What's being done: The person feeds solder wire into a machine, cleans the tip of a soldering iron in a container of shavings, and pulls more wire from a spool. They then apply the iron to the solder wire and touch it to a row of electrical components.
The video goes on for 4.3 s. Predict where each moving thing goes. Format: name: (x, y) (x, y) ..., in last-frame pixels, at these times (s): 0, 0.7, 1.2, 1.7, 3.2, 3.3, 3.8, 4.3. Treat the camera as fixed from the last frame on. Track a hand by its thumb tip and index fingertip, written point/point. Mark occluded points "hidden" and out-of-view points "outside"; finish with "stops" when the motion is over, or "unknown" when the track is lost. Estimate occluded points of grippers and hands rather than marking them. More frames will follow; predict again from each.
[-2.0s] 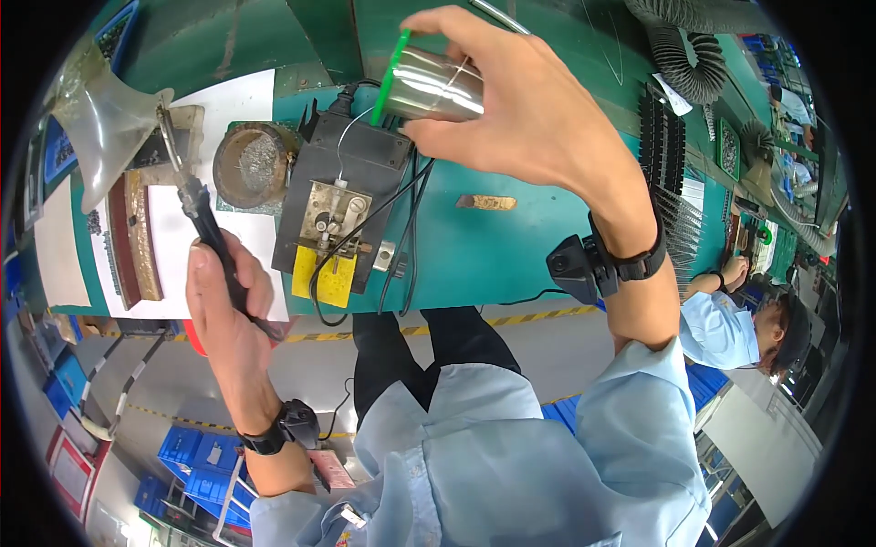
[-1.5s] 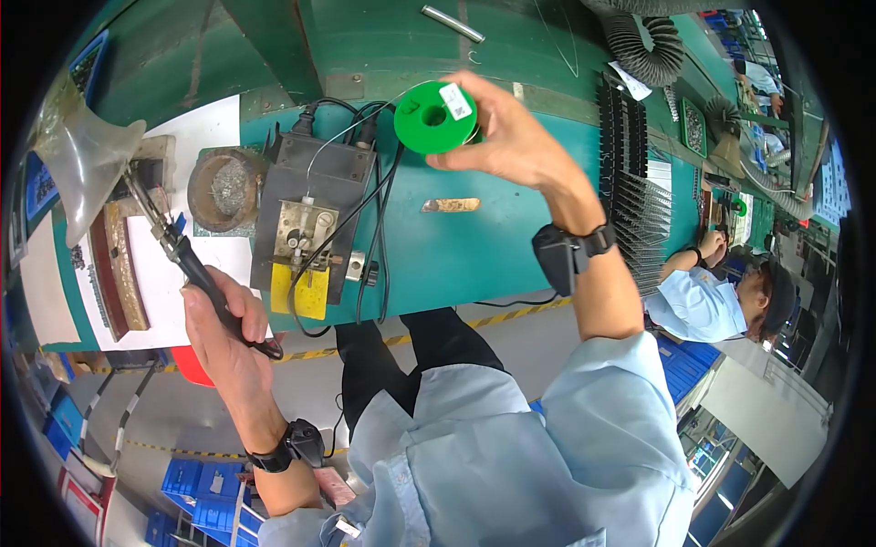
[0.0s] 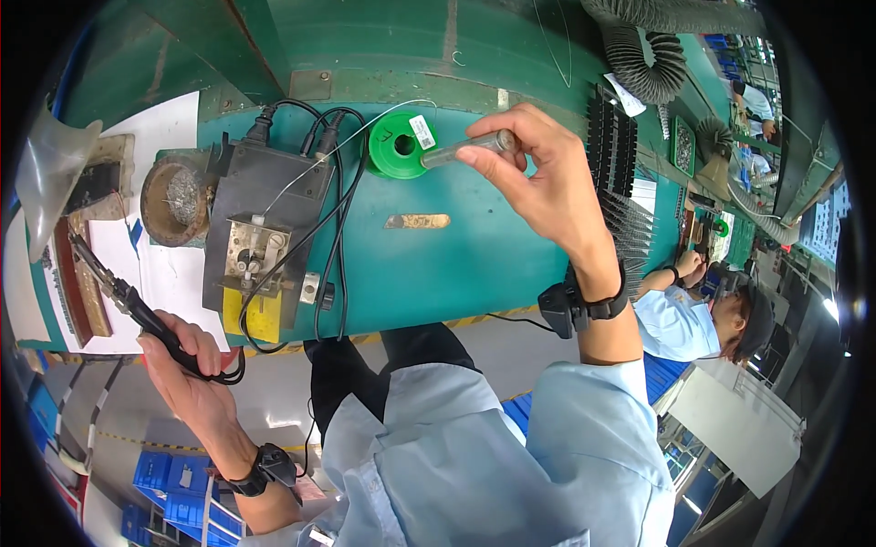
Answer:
green spool of solder wire: (402, 145) (403, 143) (439, 140) (424, 146) (401, 164) (403, 167) (395, 193) (421, 147)
metal spindle rod: (465, 150) (411, 140) (444, 217) (436, 229) (354, 250) (353, 254) (333, 283) (423, 244)
black-handled soldering iron: (141, 313) (140, 315) (138, 312) (130, 325) (294, 331) (291, 330) (266, 300) (234, 309)
left hand: (139, 339)/(169, 314) (143, 344)/(172, 323) (141, 344)/(170, 324) (136, 354)/(166, 332) (302, 370)/(326, 325) (303, 365)/(323, 319) (282, 331)/(301, 295) (235, 345)/(262, 322)
right hand: (467, 154)/(474, 130) (385, 163)/(439, 133) (418, 158)/(462, 100) (396, 157)/(428, 144) (377, 136)/(382, 144) (380, 140)/(382, 149) (374, 176)/(392, 182) (382, 171)/(418, 135)

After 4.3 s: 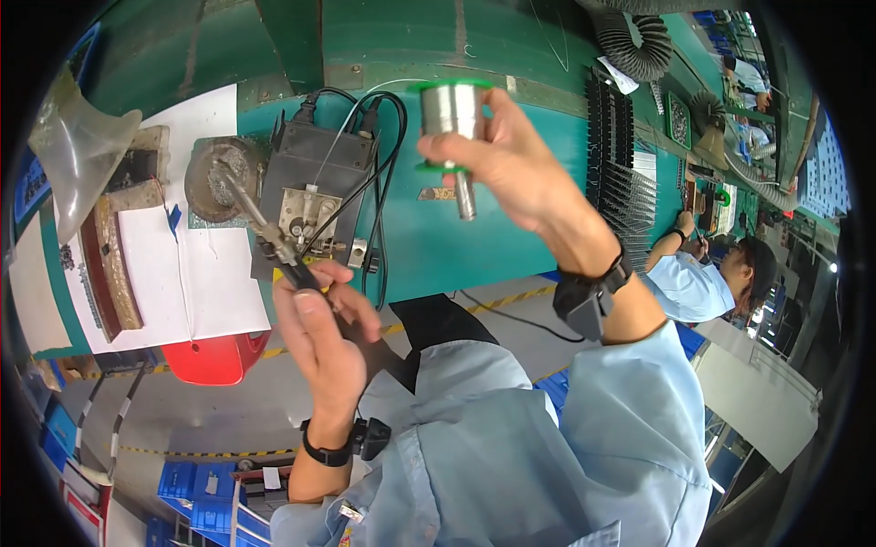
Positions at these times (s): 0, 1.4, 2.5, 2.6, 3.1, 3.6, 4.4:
green spool of solder wire: (453, 120) (403, 181) (394, 176) (396, 169) (381, 103) (361, 101) (339, 111)
metal spindle rod: (464, 194) (397, 137) (388, 134) (386, 126) (340, 88) (320, 93) (306, 98)
black-handled soldering iron: (292, 267) (372, 265) (356, 250) (361, 253) (249, 313) (257, 330) (264, 341)
left hand: (295, 297)/(316, 281) (381, 303)/(400, 279) (358, 277)/(383, 263) (360, 281)/(384, 266) (252, 351)/(289, 317) (256, 361)/(297, 332) (257, 373)/(297, 338)
right hand: (424, 140)/(446, 113) (379, 218)/(401, 138) (370, 212)/(391, 136) (369, 210)/(391, 130) (394, 144)/(355, 83) (380, 140)/(333, 82) (352, 152)/(312, 89)

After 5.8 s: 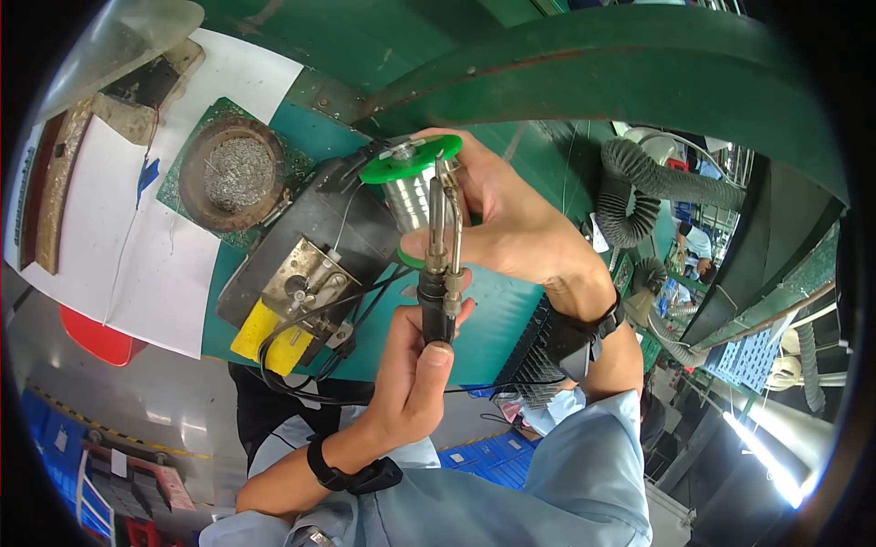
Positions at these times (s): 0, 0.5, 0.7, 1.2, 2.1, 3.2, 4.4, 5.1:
green spool of solder wire: (419, 191) (417, 195) (419, 202) (420, 198) (398, 195) (389, 196) (383, 218) (383, 218)
metal spindle rod: (405, 150) (391, 152) (390, 160) (385, 164) (383, 160) (374, 173) hidden hidden
black-handled soldering iron: (437, 294) (397, 317) (276, 274) (302, 156) (234, 320) (237, 344) (201, 384) (133, 407)
left hand: (443, 349)/(451, 317) (400, 386)/(414, 345) (282, 326)/(338, 288) (277, 217)/(338, 216) (220, 373)/(277, 292) (224, 390)/(267, 353) (199, 436)/(239, 390) (135, 438)/(169, 416)
right hand: (412, 254)/(405, 160) (416, 261)/(401, 147) (417, 269)/(394, 153) (412, 257)/(395, 155) (404, 249)/(387, 147) (401, 250)/(375, 154) (393, 252)/(406, 153) outside/(273, 536)

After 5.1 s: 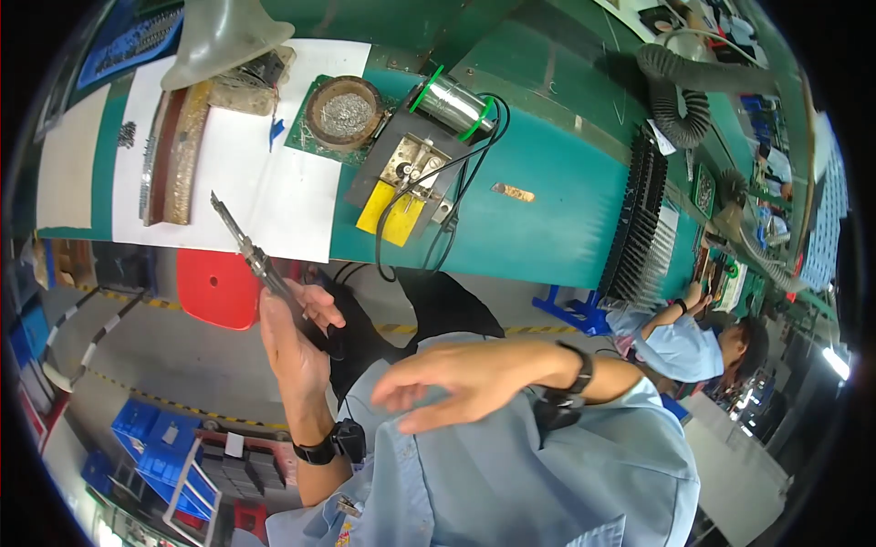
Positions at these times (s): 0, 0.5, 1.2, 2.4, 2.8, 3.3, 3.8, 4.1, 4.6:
black-handled soldering iron: (268, 276) (207, 313) (194, 271) (228, 230) (219, 228) (208, 214) (201, 217) (223, 224) (239, 201)
left hand: (266, 299)/(301, 287) (203, 316)/(243, 309) (189, 280)/(219, 253) (99, 205)/(88, 200) (90, 201)/(83, 197) (84, 202)/(76, 196) (79, 202)/(74, 198) (85, 205)/(80, 198) (79, 214)/(69, 203)
right hand: (408, 430)/(381, 401) (253, 381)/(264, 322) (188, 290)/(193, 253) (218, 241)/(234, 212) (205, 232)/(219, 211) (195, 226)/(216, 205) (188, 231)/(210, 207) (207, 236)/(219, 217) (233, 214)/(250, 195)

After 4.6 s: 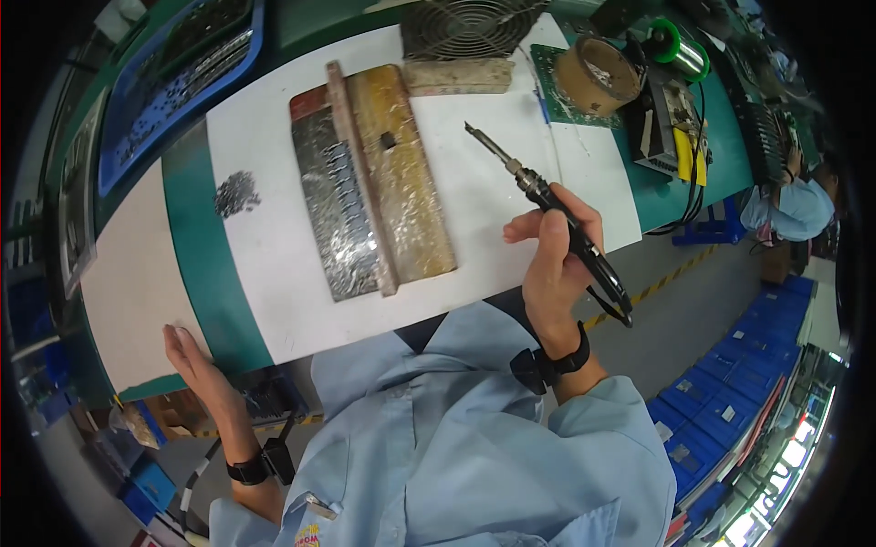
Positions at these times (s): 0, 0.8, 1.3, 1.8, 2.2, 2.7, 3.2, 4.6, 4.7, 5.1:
black-handled soldering iron: (546, 200) (545, 212) (534, 219) (672, 237) (688, 256) (692, 263) (691, 265) (517, 251) (456, 259) (458, 229)
left hand: (178, 350)/(156, 341) (304, 163)/(328, 173) (297, 175)/(320, 177) (522, 185)/(535, 168) (571, 145)/(573, 144) (569, 141)/(572, 139) (567, 147)/(565, 146) (394, 270)/(390, 287) (403, 294)/(400, 307) (353, 284)/(353, 283)
right hand: (556, 215)/(553, 189) (553, 239)/(559, 207) (539, 250)/(553, 214) (674, 256)/(678, 231) (696, 277)/(691, 252) (700, 286)/(695, 258) (702, 283)/(695, 256) (522, 340)/(544, 234) (475, 344)/(500, 233) (444, 328)/(477, 218)

